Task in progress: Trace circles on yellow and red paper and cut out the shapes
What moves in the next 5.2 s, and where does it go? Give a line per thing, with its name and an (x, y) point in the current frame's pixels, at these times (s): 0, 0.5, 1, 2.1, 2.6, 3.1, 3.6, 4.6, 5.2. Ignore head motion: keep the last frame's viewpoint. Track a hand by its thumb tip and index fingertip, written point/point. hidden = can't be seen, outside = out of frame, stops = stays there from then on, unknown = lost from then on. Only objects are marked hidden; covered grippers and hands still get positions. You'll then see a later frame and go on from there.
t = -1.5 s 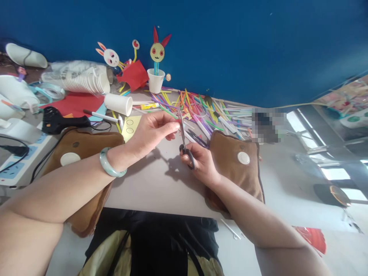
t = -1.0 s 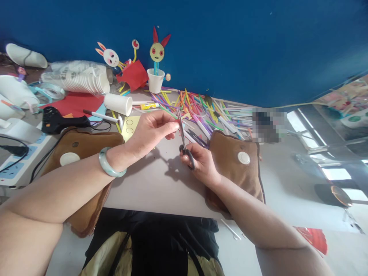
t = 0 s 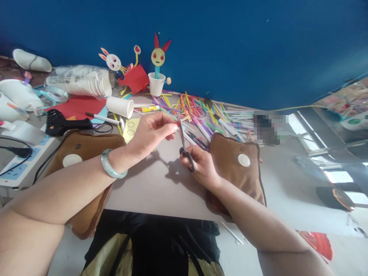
black-handled scissors: (184, 144) (183, 144) (183, 144) (183, 144) (211, 138) (209, 139) stops
small red paper circle: (178, 123) (177, 123) (176, 122) (175, 122) (184, 145) (183, 149) (183, 146) (183, 150) (184, 150)
left hand: (177, 125)/(174, 128) (177, 123)/(172, 126) (174, 122)/(171, 124) (173, 120)/(171, 123) (183, 142)/(179, 149) (184, 146)/(179, 152) (184, 143)/(181, 149) (185, 150)/(179, 153) (187, 149)/(181, 151)
right hand: (180, 157)/(183, 160) (179, 157)/(183, 160) (179, 157)/(182, 160) (176, 157)/(185, 160) (185, 149)/(195, 146) stops

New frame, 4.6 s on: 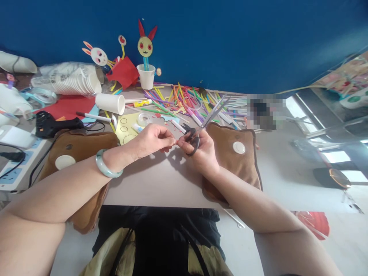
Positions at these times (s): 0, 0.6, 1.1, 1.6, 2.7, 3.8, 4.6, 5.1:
black-handled scissors: (200, 130) (200, 130) (201, 128) (200, 129) (176, 139) stops
small red paper circle: (176, 142) (177, 142) (177, 138) (177, 143) (169, 120) stops
left hand: (178, 142)/(172, 146) (179, 141)/(174, 143) (177, 137)/(172, 143) (177, 142)/(174, 145) (170, 119)/(169, 124) stops
right hand: (176, 142)/(188, 137) (177, 142)/(188, 138) (178, 141)/(189, 137) (177, 142)/(187, 138) (168, 153)/(177, 151) stops

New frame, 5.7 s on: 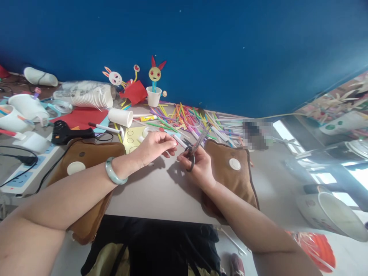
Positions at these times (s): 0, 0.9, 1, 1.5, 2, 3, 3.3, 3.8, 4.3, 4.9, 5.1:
black-handled scissors: (194, 147) (195, 150) (195, 150) (197, 148) (201, 145) (198, 147) (196, 148) (197, 146) (207, 143) (202, 145) (201, 145)
small red paper circle: (175, 140) (178, 157) (178, 156) (179, 154) (180, 155) (180, 156) (180, 157) (181, 156) (184, 151) (182, 154) (180, 152)
left hand: (177, 142)/(175, 145) (178, 156)/(175, 158) (178, 156)/(175, 158) (178, 150)/(175, 156) (180, 154)/(177, 156) (182, 156)/(176, 158) (180, 158)/(174, 158) (183, 158)/(173, 158) (184, 155)/(176, 156) (183, 155)/(180, 155) (180, 152)/(177, 155)
right hand: (176, 157)/(187, 156) (177, 156)/(189, 153) (177, 157)/(189, 153) (179, 156)/(189, 152) (181, 153)/(190, 151) (181, 154)/(190, 152) (180, 157)/(189, 152) (182, 157)/(190, 151) (186, 149)/(195, 147) (183, 150)/(191, 150) (181, 150)/(190, 150)

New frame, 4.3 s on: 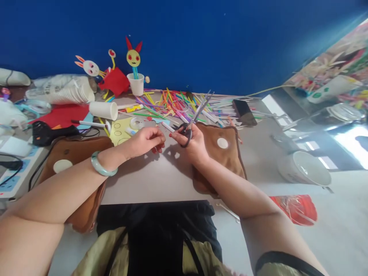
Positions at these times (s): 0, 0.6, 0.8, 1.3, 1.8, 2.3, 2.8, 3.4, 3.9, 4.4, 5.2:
black-handled scissors: (191, 124) (187, 126) (186, 126) (185, 126) (169, 136) (168, 138) (167, 138) (174, 129) stops
small red paper circle: (170, 135) (168, 138) (167, 136) (163, 130) (158, 125) (156, 124) (156, 124) (154, 123) hidden hidden hidden
left hand: (170, 138)/(163, 141) (170, 139)/(168, 139) (166, 136)/(164, 140) (164, 129)/(162, 133) (159, 123)/(158, 127) (157, 123)/(156, 127) (157, 124)/(156, 127) (154, 121)/(155, 126) (143, 141)/(141, 142) (117, 160)/(116, 161) (117, 156)/(115, 154)
right hand: (171, 132)/(181, 130) (168, 134)/(178, 133) (166, 134)/(177, 133) (168, 134)/(177, 135) (160, 148)/(174, 145) (161, 151)/(174, 148) (160, 151)/(175, 148) (163, 136)/(176, 139) stops

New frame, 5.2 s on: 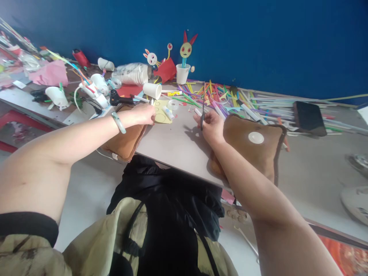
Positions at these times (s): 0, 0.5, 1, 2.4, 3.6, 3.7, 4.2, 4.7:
black-handled scissors: (203, 113) (203, 113) (203, 112) (203, 113) (203, 113) (203, 113) (203, 113) (213, 109)
left hand: (152, 125)/(151, 124) (154, 122)/(152, 122) (154, 121)/(152, 122) (144, 123)/(146, 125) (140, 118)/(147, 118) (141, 119)/(146, 121) (142, 122)/(146, 122) (147, 124)/(148, 123)
right hand: (191, 114)/(203, 121) (191, 114)/(204, 121) (191, 114)/(204, 121) (192, 115)/(204, 121) (192, 115)/(204, 121) (192, 115)/(204, 121) (192, 115)/(203, 121) (202, 108)/(209, 118)

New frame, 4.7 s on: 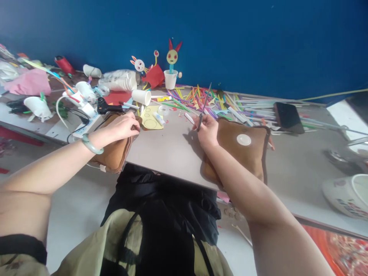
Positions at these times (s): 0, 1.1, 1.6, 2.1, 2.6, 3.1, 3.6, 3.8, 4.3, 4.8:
black-handled scissors: (202, 114) (227, 105) (222, 108) (234, 105) (212, 109) (188, 123) (187, 124) (190, 122) (194, 120) (194, 120)
small red paper circle: (136, 132) (136, 132) (136, 132) (145, 133) (156, 133) (168, 134) (174, 135) (177, 131) (181, 128) (181, 127)
brown hot water bag: (113, 145) (115, 138) (115, 138) (115, 138) (115, 138) (115, 138) (115, 138) (108, 137) (108, 136) (110, 139)
small white and blue glue tube: (159, 118) (149, 116) stops
left hand: (138, 131)/(138, 130) (146, 117)/(147, 111) (129, 125)/(136, 126) (136, 130)/(135, 135) (140, 129)/(140, 132) (169, 132)/(169, 133) (173, 135)/(172, 136) (145, 138)/(148, 124) (109, 122)/(108, 120) (112, 125)/(112, 119)
right hand: (191, 114)/(198, 123) (215, 102)/(216, 116) (211, 104)/(213, 116) (224, 99)/(223, 112) (201, 110)/(209, 119) (175, 135)/(184, 129) (175, 137)/(183, 130) (177, 131)/(187, 128) (180, 127)/(190, 125) (180, 127)/(190, 126)

